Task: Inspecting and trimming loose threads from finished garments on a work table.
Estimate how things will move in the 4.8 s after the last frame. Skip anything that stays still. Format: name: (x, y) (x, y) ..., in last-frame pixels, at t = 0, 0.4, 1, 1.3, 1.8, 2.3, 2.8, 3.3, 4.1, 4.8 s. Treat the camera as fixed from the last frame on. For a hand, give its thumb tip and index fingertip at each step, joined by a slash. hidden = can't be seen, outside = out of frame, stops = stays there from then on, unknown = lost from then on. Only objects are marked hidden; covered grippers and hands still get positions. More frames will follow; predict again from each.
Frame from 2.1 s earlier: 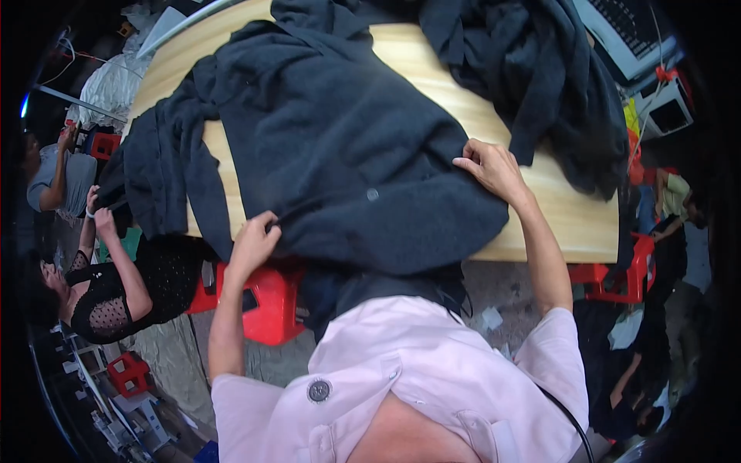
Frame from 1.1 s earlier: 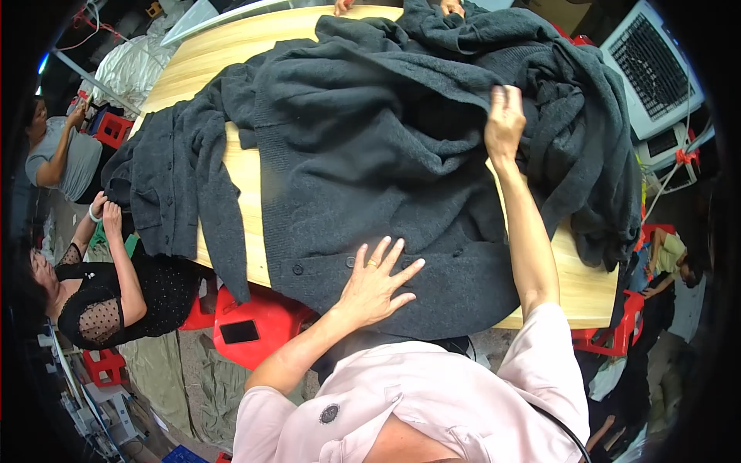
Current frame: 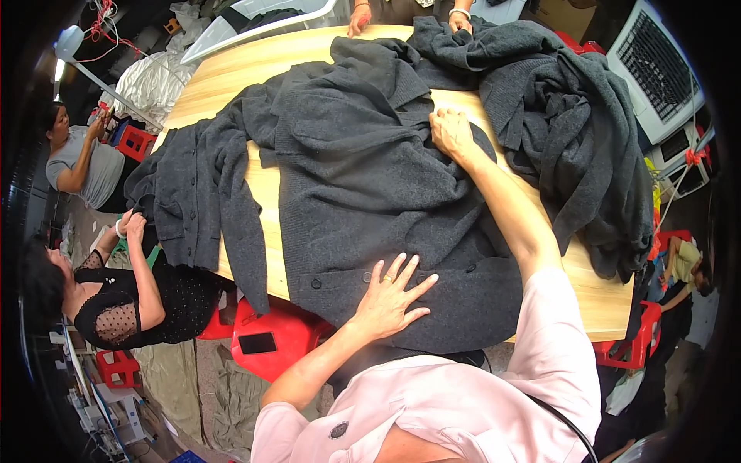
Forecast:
dark gray buttoned cardigan: (388, 214) (410, 234) (410, 258) (401, 252) (395, 253) (394, 237) (395, 240) (404, 241) stops
left hand: (427, 312)/(434, 277) (427, 262)/(427, 238) (320, 275)/(337, 256) (315, 272)/(328, 235) (310, 273)/(310, 268) (322, 260)/(318, 256) (337, 269)/(333, 263) (334, 265)/(334, 263) (341, 281)/(336, 271) (333, 281)/(332, 277)
right hand: (433, 126)/(435, 121) (489, 221)/(480, 211) (510, 253)/(505, 243) (481, 243)/(485, 230) (488, 230)/(486, 214) (340, 272)/(334, 268) (340, 280)/(337, 278) (339, 277)/(337, 277) (340, 278)/(343, 278) (344, 276)/(342, 273)

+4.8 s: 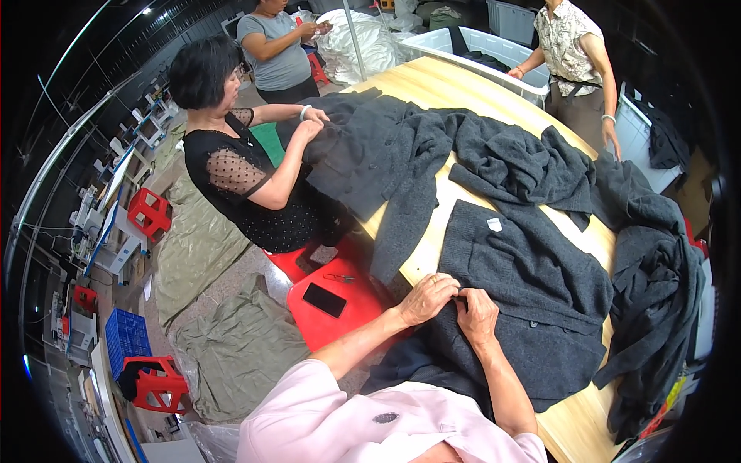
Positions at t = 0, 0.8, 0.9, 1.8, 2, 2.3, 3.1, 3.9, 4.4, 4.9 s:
left hand: (451, 297)/(454, 293) (453, 303)/(457, 298) (455, 306)/(459, 300) (491, 304)/(492, 299) (492, 305)/(491, 301) (494, 307)/(494, 303) (494, 319)/(494, 309) (478, 324)/(486, 315) (514, 318)/(520, 312) (521, 317)/(528, 311)
right hand: (461, 299)/(464, 295) (470, 320)/(475, 308) (472, 317)/(480, 301) (493, 318)/(495, 310) (496, 317)/(497, 313) (495, 316)/(497, 314) (502, 315)/(505, 318) (510, 325)/(515, 329) (520, 334)/(528, 323) (523, 330)/(527, 322)

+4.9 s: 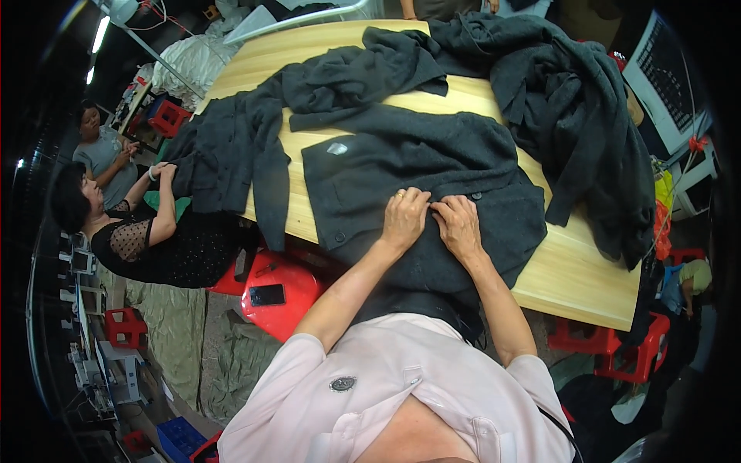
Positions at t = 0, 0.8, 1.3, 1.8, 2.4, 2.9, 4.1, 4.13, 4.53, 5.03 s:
dark gray buttoned cardigan: (426, 191) (422, 198) (422, 195) (423, 198) (429, 199) (429, 201) (418, 204) (419, 204) (411, 202) (444, 204)
left hand: (426, 204)/(428, 195) (436, 203)/(435, 200) (448, 211)/(444, 202) (448, 209)/(449, 205) (415, 246)/(430, 225) (457, 210)/(462, 198) (473, 227)/(471, 218) (472, 225)/(470, 217) (468, 224)/(471, 219) (406, 230)/(392, 193)
right hand: (437, 215)/(435, 205) (445, 210)/(440, 207) (451, 206)/(454, 205) (454, 208)/(453, 196) (456, 224)/(458, 219) (473, 223)/(473, 207) (479, 224)/(480, 225) (479, 224)/(481, 225) (479, 225)/(481, 210) (495, 205)/(527, 173)

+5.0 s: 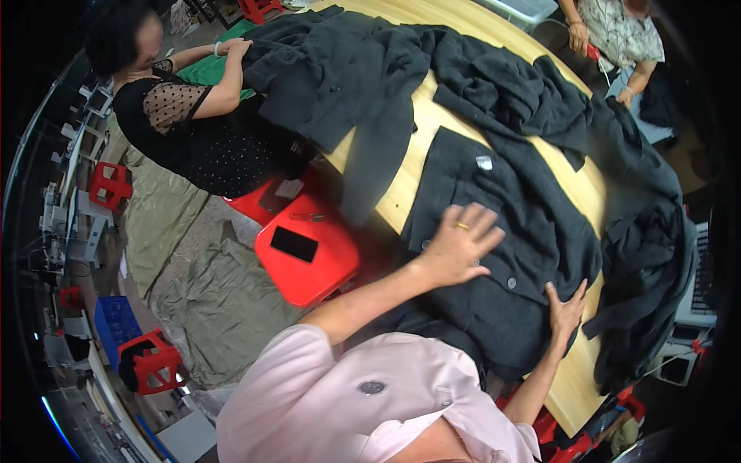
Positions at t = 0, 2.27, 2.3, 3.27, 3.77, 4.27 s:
dark gray buttoned cardigan: (509, 90) (517, 196) (511, 205) (580, 341) (512, 142) (546, 286)
left hand: (485, 274)/(499, 238) (421, 186)/(438, 142) (430, 194)/(452, 155) (461, 183)/(475, 181) unknown
right hand: (550, 286)/(587, 277) (542, 290)/(545, 281) (543, 296)/(546, 288) (638, 339)/(647, 322) unknown

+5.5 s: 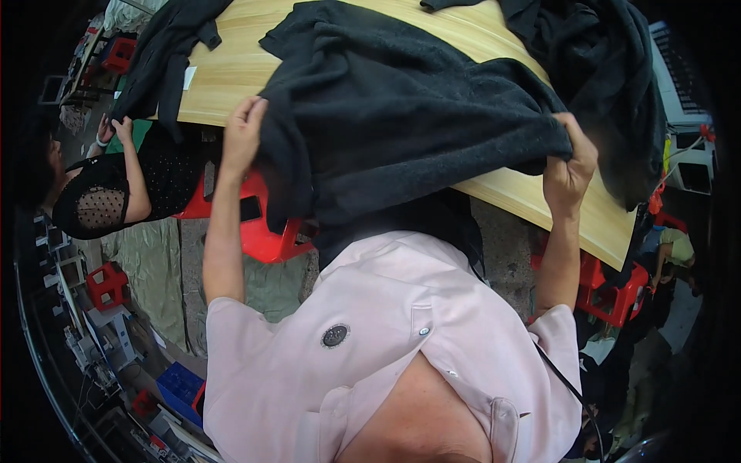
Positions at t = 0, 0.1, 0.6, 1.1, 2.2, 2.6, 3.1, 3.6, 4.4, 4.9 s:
dark gray buttoned cardigan: (388, 116) (378, 114) (350, 134) (422, 86) (393, 113) (397, 90) (405, 102) (416, 86) (416, 102) (413, 101)
left hand: (262, 101)/(268, 102) (208, 87)/(221, 83) (75, 93)/(105, 60) outside (323, 74)/(318, 74) (302, 22)/(298, 21) (338, 52)/(329, 33) (324, 8)/outside (373, 139)/(377, 127) (447, 172)/(434, 168)
right hand: (543, 128)/(544, 128) (578, 108)/(572, 84) (578, 105)/(590, 87) (630, 45)/(619, 48) (443, 108)/(421, 89) (533, 20)/(532, 18) (450, 58)/(462, 31) (356, 53)/(372, 11) (448, 162)/(451, 129) (506, 118)/(521, 128)

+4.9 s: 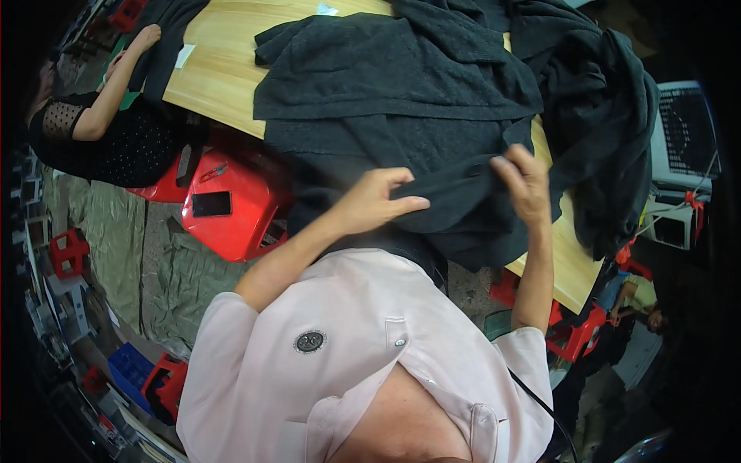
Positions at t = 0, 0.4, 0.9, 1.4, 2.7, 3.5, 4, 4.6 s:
dark gray buttoned cardigan: (405, 127) (401, 120) (394, 119) (373, 108) (381, 116) (392, 113) stops
left hand: (426, 205)/(413, 198) (304, 144)/(277, 132) (278, 144)/(272, 139) (295, 145)/(275, 128) (282, 113)/(283, 111) (291, 114)/(291, 109) (289, 118)/(289, 119) (292, 133)/(289, 123)
right hand: (495, 160)/(507, 172) (498, 125)/(511, 127) (481, 128)/(497, 128) (397, 115)/(400, 101) (275, 165)/(270, 157) (299, 136)/(290, 130) (296, 128)/(294, 126) (299, 129)/(301, 128)

